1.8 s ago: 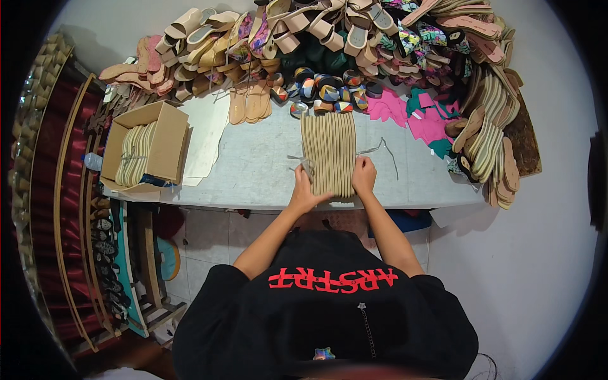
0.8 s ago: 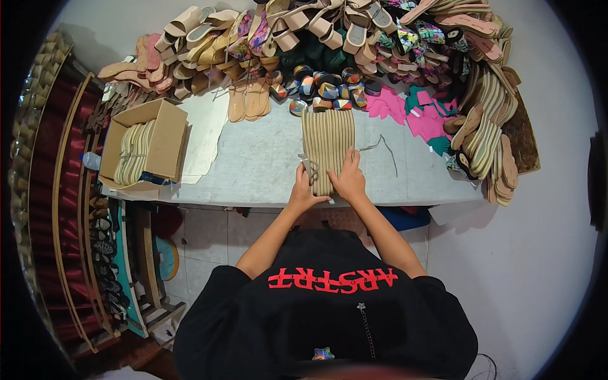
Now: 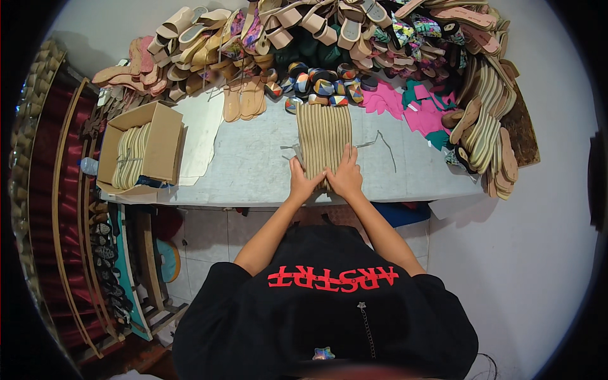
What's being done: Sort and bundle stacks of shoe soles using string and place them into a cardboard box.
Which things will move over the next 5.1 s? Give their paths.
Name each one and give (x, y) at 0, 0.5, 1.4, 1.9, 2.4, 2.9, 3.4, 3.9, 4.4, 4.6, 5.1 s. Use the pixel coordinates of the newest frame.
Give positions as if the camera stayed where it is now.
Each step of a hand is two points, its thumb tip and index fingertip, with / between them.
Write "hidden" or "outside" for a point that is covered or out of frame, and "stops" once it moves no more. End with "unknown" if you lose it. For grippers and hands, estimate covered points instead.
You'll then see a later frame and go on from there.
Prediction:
grey string: (359, 145) (359, 145) (359, 145) (359, 145) (359, 145) (358, 146) (361, 156) (335, 152) (327, 153) (329, 155) (333, 155)
left hand: (325, 175)/(302, 155) (324, 177)/(300, 153) (322, 185)/(306, 159) (345, 185)/(313, 165) (349, 181)/(314, 165) (349, 182)/(313, 163) (349, 182)/(314, 165) (346, 182)/(314, 163) (333, 177)/(314, 164) (315, 170)/(306, 157) (315, 155)/(313, 153)
right hand: (328, 170)/(351, 146) (328, 169)/(352, 146) (328, 169)/(349, 146) (354, 153)/(359, 153) (361, 152)/(351, 156) (360, 139)/(359, 145) (366, 147)/(363, 152) (330, 152)/(333, 152) (334, 142)/(331, 146) (344, 137)/(339, 140) (347, 141)/(340, 140)

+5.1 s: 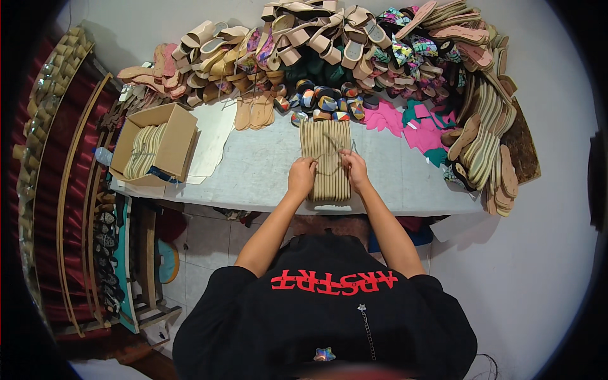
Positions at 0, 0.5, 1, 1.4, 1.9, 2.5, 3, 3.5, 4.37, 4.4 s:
grey string: (330, 162) (327, 155) (331, 141) (338, 128) (335, 123) (339, 121) (339, 121) (337, 123) (342, 122) (342, 122)
left hand: (315, 164)/(314, 163) (317, 155)/(314, 156) (327, 128)/(324, 132) (333, 122)/(331, 119) (333, 117)/(333, 116) (340, 118)/(336, 117) (338, 113)/(338, 120) (339, 117)/(339, 119) (336, 123)/(338, 118) (336, 123)/(338, 118)
right hand: (345, 153)/(339, 152) (341, 153)/(337, 154) (343, 144)/(341, 143) (344, 131)/(341, 129) (339, 125)/(339, 122) (340, 119)/(341, 120) (347, 116)/(348, 113) (342, 128)/(341, 126) (348, 123)/(347, 117) (348, 122)/(348, 115)

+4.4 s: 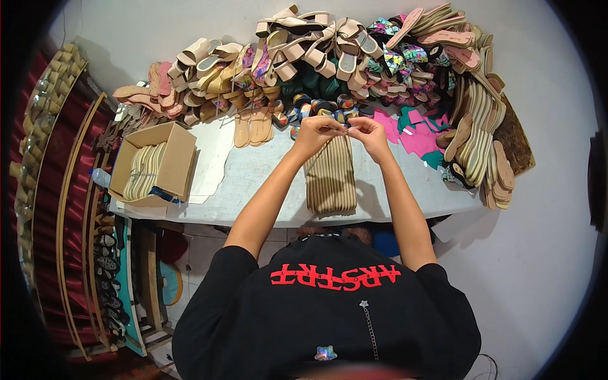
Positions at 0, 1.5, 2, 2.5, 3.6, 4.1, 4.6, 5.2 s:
grey string: (344, 133) (331, 173) (332, 173) (326, 174) (328, 173) (329, 174) (329, 172) (329, 168)
left hand: (338, 134)/(340, 130) (296, 184)/(294, 174) (299, 192)/(310, 176) (299, 190)/(308, 176) (319, 175)/(317, 171) (320, 178)/(314, 178) (320, 172)/(315, 176) (323, 162)/(327, 165)
right hand: (349, 133)/(348, 126) (379, 175)/(376, 174) (374, 171)/(373, 171) (338, 173)/(341, 171) (340, 172)/(344, 169) (341, 171)/(345, 170) (341, 168)/(347, 170) (335, 167)/(334, 168)

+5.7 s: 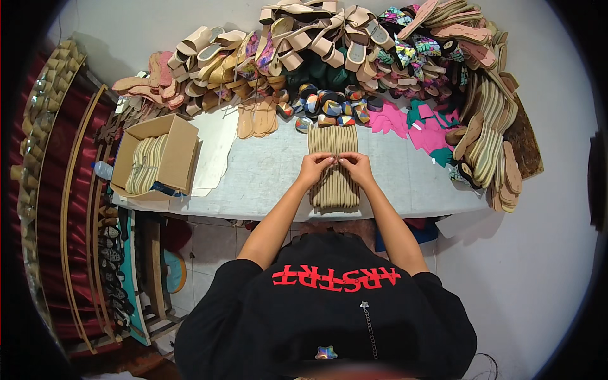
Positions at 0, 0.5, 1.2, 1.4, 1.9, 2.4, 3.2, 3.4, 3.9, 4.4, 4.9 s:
stack of beige shoe soles: (333, 167) (333, 167) (333, 167) (333, 167) (333, 167) (333, 167) (333, 167) (333, 167) (333, 167) (334, 167) (321, 164)
grey string: (335, 161) (335, 163) (335, 164) (336, 164) (337, 161) (337, 161) (337, 161) (337, 161) (335, 166) (335, 167) (323, 174)
left hand: (332, 160)/(334, 156) (333, 160)/(335, 155) (334, 161)/(334, 156) (333, 160)/(333, 157) (336, 163)/(337, 160) (336, 157)/(337, 157) (334, 160)/(332, 159) (333, 164)/(333, 161) (327, 174)/(324, 173) (320, 178)/(307, 168) (314, 187)/(299, 174)
right hand: (339, 161)/(338, 158) (340, 161)/(339, 155) (341, 161)/(341, 158) (341, 164)/(340, 161) (339, 162)/(340, 158) (342, 162)/(341, 160) (338, 161)/(339, 157) (338, 159)/(340, 155) (349, 154)/(354, 154) (358, 164)/(358, 167) (332, 180)/(344, 163)

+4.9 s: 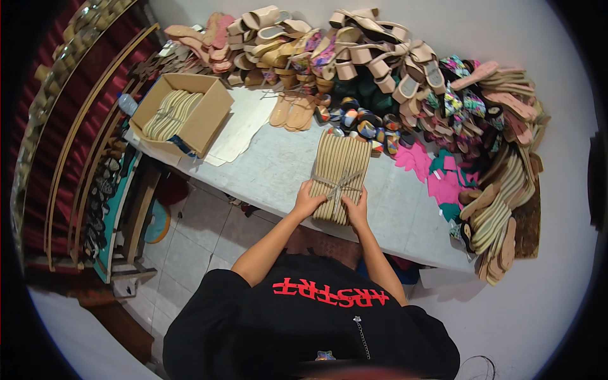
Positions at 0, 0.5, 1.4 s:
stack of beige shoe soles: (339, 178) (227, 112) (178, 113)
grey string: (337, 187) (228, 112) (177, 108)
left hand: (325, 197)/(315, 178) (217, 134)/(204, 117) (174, 121)/(180, 117)
right hand: (344, 196)/(360, 185) (238, 139)/(264, 111) (167, 116)/(189, 126)

